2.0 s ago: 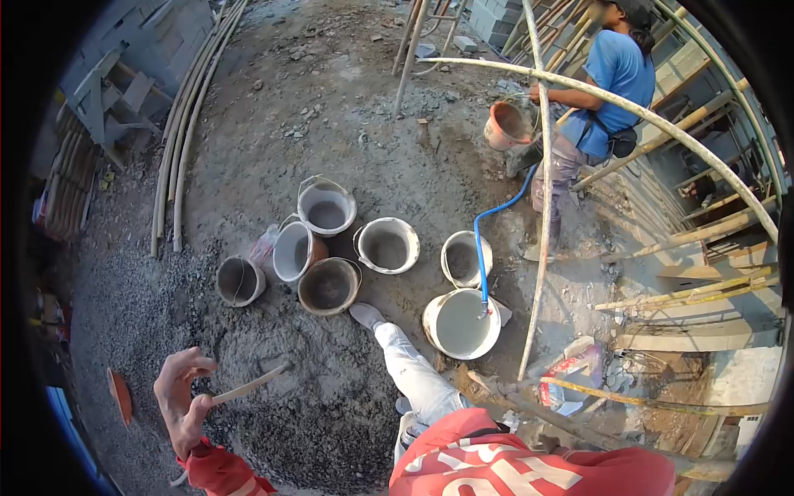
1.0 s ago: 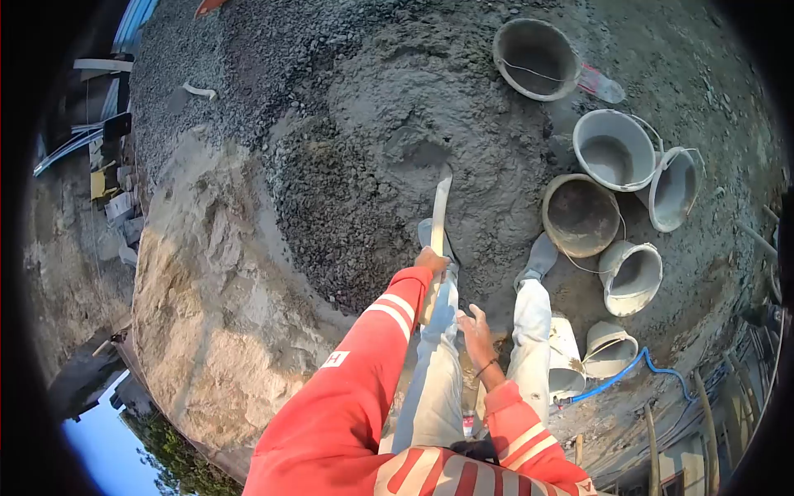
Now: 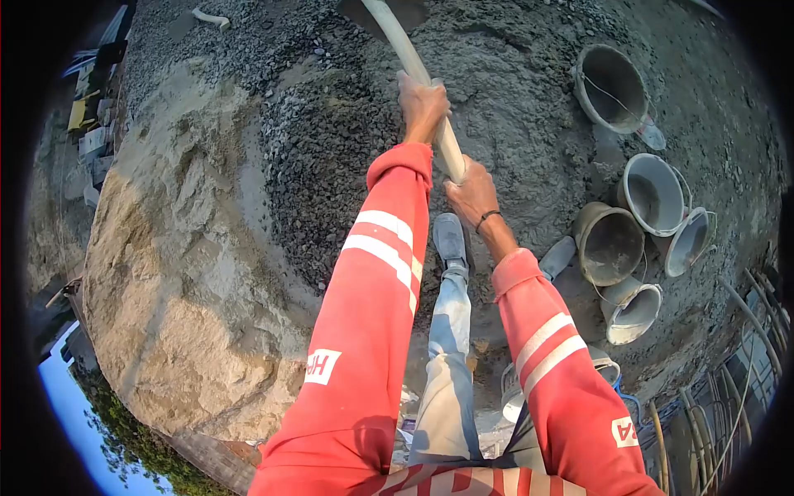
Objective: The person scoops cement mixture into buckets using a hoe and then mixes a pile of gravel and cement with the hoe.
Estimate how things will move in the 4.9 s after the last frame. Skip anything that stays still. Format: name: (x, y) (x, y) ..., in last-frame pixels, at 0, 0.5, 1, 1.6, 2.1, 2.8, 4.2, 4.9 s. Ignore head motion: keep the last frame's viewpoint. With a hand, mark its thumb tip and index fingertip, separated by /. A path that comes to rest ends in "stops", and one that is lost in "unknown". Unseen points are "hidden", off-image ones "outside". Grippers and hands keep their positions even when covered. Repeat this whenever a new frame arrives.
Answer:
wooden-handled hoe: (407, 56) (486, 190) (607, 292) (580, 256) (539, 62) (548, 204) (483, 106) (538, 238)
left hand: (440, 78)/(421, 75) (499, 201)/(504, 205) (583, 233)/(577, 237) (631, 263)/(620, 265) (567, 103)/(549, 97) (554, 213)/(552, 214) (500, 131)/(476, 120) (532, 211)/(528, 211)
right hand: (446, 177)/(455, 164) (502, 277)/(515, 274) (634, 432)/(645, 415) (600, 368)/(606, 360) (548, 194)/(557, 186) (548, 285)/(556, 284) (496, 219)/(504, 206) (556, 303)/(566, 301)

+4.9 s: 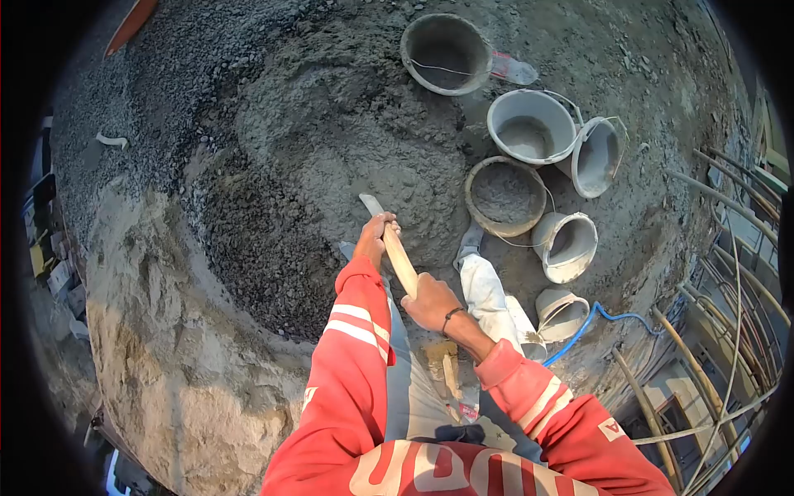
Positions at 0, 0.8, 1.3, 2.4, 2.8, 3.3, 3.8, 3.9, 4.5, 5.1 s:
wooden-handled hoe: (391, 238) (477, 236) (255, 77) (338, 71) (374, 159) (242, 159) (312, 157) (340, 196) (184, 232) (263, 234)
left hand: (392, 211)/(390, 213) (511, 223)/(501, 226) (216, 9)/(212, 12) (357, 82)/(350, 84) (392, 180)/(385, 180) (283, 183)/(274, 186) (332, 166)/(330, 168) (359, 206)/(357, 204) (212, 239)/(206, 244) (292, 236)/(285, 237)
right hand: (406, 293)/(425, 285) (565, 327)/(567, 318) (344, 162)/(344, 141) (381, 179)/(383, 168) (399, 273)/(404, 262) (348, 274)/(349, 259) (354, 252)/(360, 244) (386, 289)/(394, 278) (299, 290)/(297, 281) (353, 298)/(349, 285)

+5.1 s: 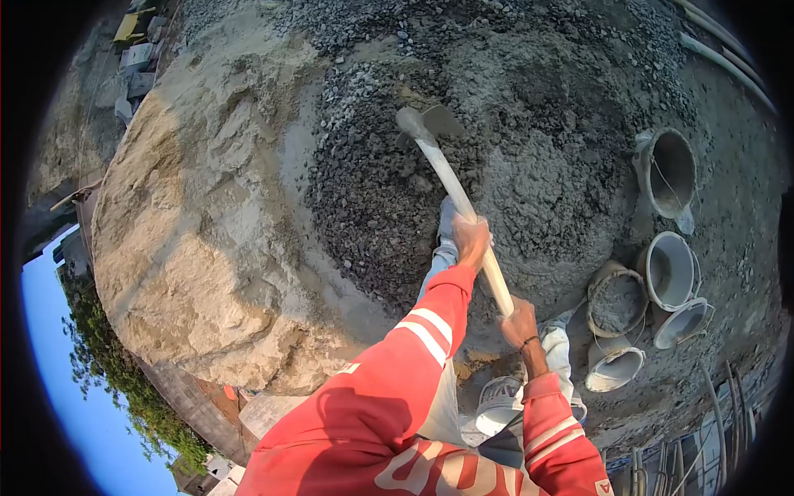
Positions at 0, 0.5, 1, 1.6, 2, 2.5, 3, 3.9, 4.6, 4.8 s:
wooden-handled hoe: (454, 188) (440, 126) (512, 228) (580, 150) (551, 240) (566, 126) (553, 185) (560, 253) (678, 312) (696, 293)
left hand: (483, 216)/(472, 210) (455, 140)/(446, 141) (547, 285)/(536, 284) (582, 175)/(568, 158) (559, 267)/(554, 264) (583, 147)/(572, 140) (550, 205)/(540, 195) (561, 267)/(550, 262) (669, 240)/(665, 239) (707, 255)/(704, 252)
right hand: (502, 316)/(501, 300) (481, 233)/(485, 222) (539, 363)/(543, 353) (546, 254)/(545, 247) (510, 356)/(518, 350) (541, 242)/(548, 236) (520, 292)/(523, 290) (525, 343)/(531, 342) (665, 432)/(667, 418) (633, 419)/(642, 406)

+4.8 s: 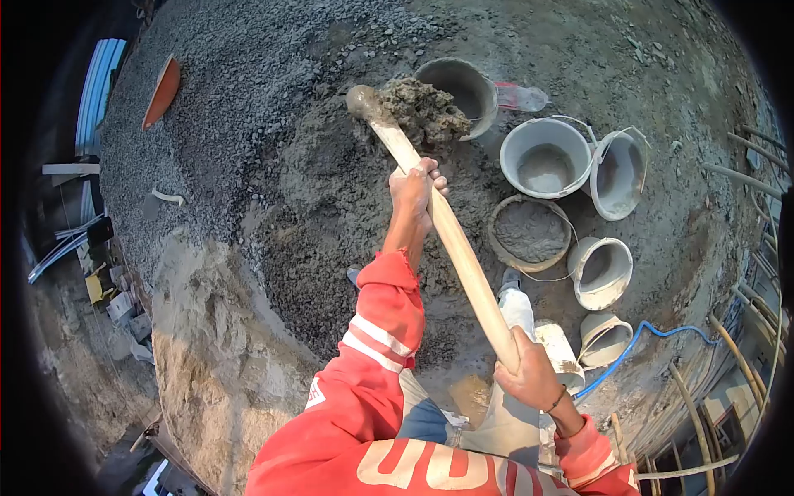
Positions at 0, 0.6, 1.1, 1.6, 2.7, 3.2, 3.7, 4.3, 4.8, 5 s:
wooden-handled hoe: (434, 208) (380, 162) (419, 254) (435, 281) (323, 260) (416, 304) (387, 310) (402, 301) (348, 251) (419, 284)
left hand: (432, 158)/(430, 161) (375, 127)/(365, 132) (434, 260)/(423, 259) (430, 229)/(430, 230) (302, 220)/(296, 227) (435, 308)/(437, 309) (404, 311)/(404, 312) (418, 298)/(417, 299) (369, 258)/(363, 258) (432, 290)/(428, 289)
right hand: (497, 362)/(510, 340) (448, 262)/(452, 243) (427, 342)/(437, 334) (432, 353)/(445, 359) (438, 336)/(433, 316) (443, 372)/(451, 363) (460, 398)/(461, 382) (462, 362)/(464, 351) (428, 329)/(431, 317) (439, 364)/(449, 356)

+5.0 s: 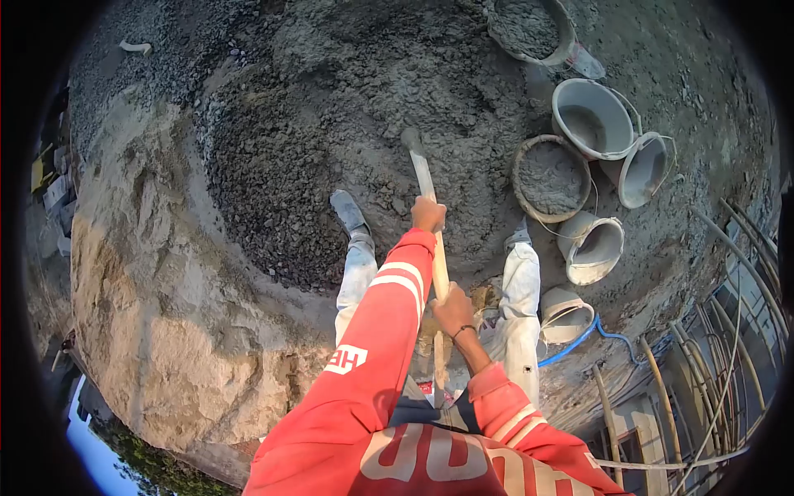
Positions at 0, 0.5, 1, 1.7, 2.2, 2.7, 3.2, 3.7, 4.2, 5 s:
wooden-handled hoe: (427, 188) (463, 244) (636, 226) (582, 179) (446, 269) (430, 193) (401, 68) (420, 178) (391, 86) (471, 200)
orange bucket with white rim and interior: (592, 119) (592, 119) (592, 119) (592, 119) (596, 111) (583, 96) stops
left hand: (435, 202)/(427, 201) (459, 205)/(460, 207) (599, 141)/(598, 143) (590, 167)/(585, 165) (444, 248)/(442, 255) (425, 167)/(422, 171) (414, 75)/(398, 76) (436, 201)/(426, 197) (408, 103)/(383, 97) (454, 159)/(457, 163)
right hand: (435, 296)/(447, 287) (470, 309)/(481, 312) (648, 376)/(650, 357) (624, 183)/(618, 191) (611, 139)/(608, 138) (491, 302)/(493, 285) (431, 173)/(438, 158) (450, 306)/(460, 282) (407, 194)/(414, 186) (494, 259)/(498, 268)

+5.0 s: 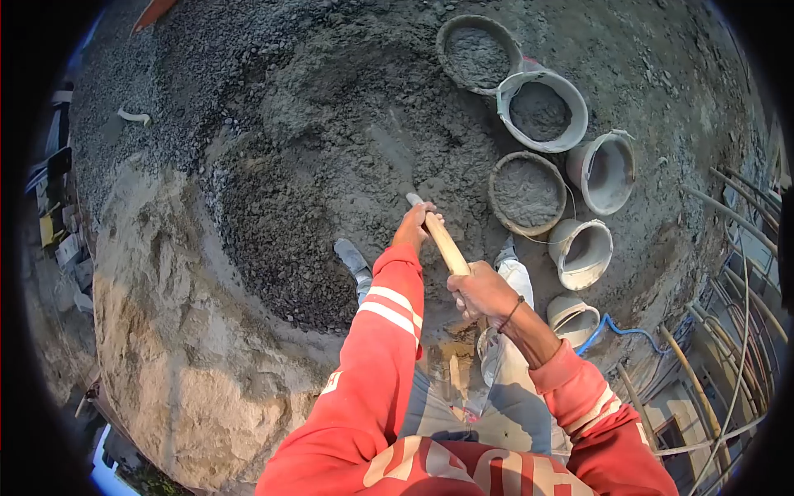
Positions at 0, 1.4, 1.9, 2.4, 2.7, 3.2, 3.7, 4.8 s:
wooden-handled hoe: (440, 236) (406, 238) (453, 324) (556, 222) (551, 173) (425, 120) (439, 170) (550, 308)
left hand: (429, 199)/(432, 202) (418, 244)/(404, 244) (452, 284)/(453, 286) (568, 183)/(560, 184) (578, 144)/(569, 148) (427, 113)/(425, 118) (440, 182)/(428, 180) (517, 244)/(517, 244)
right hand: (451, 283)/(456, 289) (422, 323)/(433, 316) (456, 370)/(467, 369) (570, 350)/(580, 335) (575, 285)/(579, 272) (483, 183)/(484, 173) (471, 265)/(478, 253) (598, 416)/(601, 403)

